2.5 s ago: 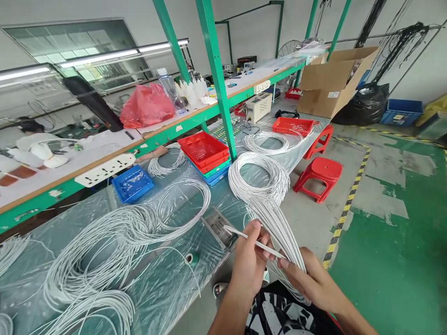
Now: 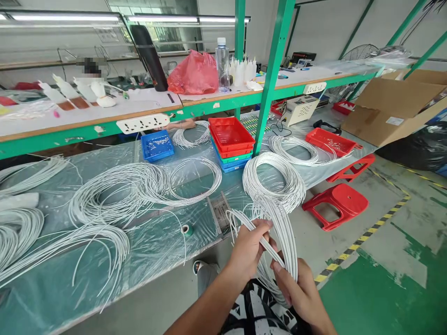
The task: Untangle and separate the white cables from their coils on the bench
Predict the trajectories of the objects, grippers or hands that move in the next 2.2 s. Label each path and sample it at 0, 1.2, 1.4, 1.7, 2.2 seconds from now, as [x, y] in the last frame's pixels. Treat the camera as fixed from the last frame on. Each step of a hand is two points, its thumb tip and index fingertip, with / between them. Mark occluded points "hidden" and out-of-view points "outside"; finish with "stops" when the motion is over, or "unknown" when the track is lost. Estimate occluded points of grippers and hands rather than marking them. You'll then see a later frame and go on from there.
coil of white cables: [272, 244] [269, 234] [268, 235] [270, 237] [268, 243]
left hand: [274, 221]/[265, 230] [269, 215]/[262, 232] [268, 218]/[260, 231] [264, 217]/[262, 227] [259, 224]/[261, 232]
right hand: [274, 265]/[284, 289] [271, 257]/[276, 277] [271, 257]/[274, 277] unknown

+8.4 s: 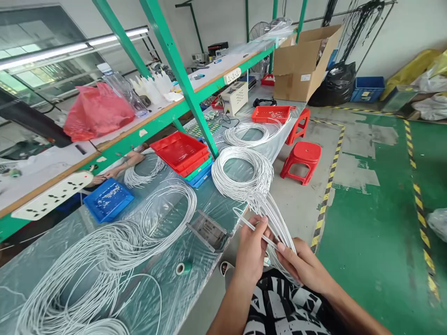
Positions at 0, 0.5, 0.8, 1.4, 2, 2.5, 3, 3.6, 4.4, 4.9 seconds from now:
coil of white cables: [272, 231] [276, 227] [275, 221] [270, 219] [273, 218] [274, 216] [270, 217] [266, 219] [268, 230] [264, 237]
left hand: [267, 215]/[265, 229] [268, 216]/[266, 220] [267, 209]/[265, 217] [267, 208]/[260, 212] [269, 207]/[266, 207] [270, 204]/[267, 210] [266, 209]/[263, 213] [262, 213]/[258, 215] [267, 214]/[262, 227] [261, 222]/[260, 231]
right hand: [277, 242]/[286, 269] [281, 235]/[287, 261] [280, 234]/[282, 255] [276, 234]/[281, 254] [281, 231]/[286, 254] [281, 231]/[289, 254] [279, 234]/[285, 256] [276, 236]/[283, 258] [281, 247]/[286, 269] [279, 253]/[285, 276]

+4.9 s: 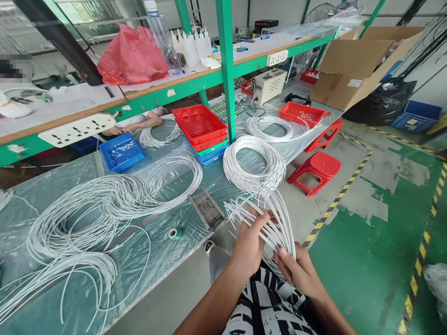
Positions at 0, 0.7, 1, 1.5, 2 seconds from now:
coil of white cables: [269, 227] [268, 229] [264, 237] [259, 240] [246, 238]
left hand: [272, 212]/[268, 220] [272, 217]/[265, 218] [270, 222]/[263, 221] [256, 220]/[260, 228] [236, 218]/[243, 227]
right hand: [280, 247]/[277, 269] [277, 249]/[277, 273] [276, 252]/[273, 275] [275, 251]/[271, 285] [264, 253]/[262, 273]

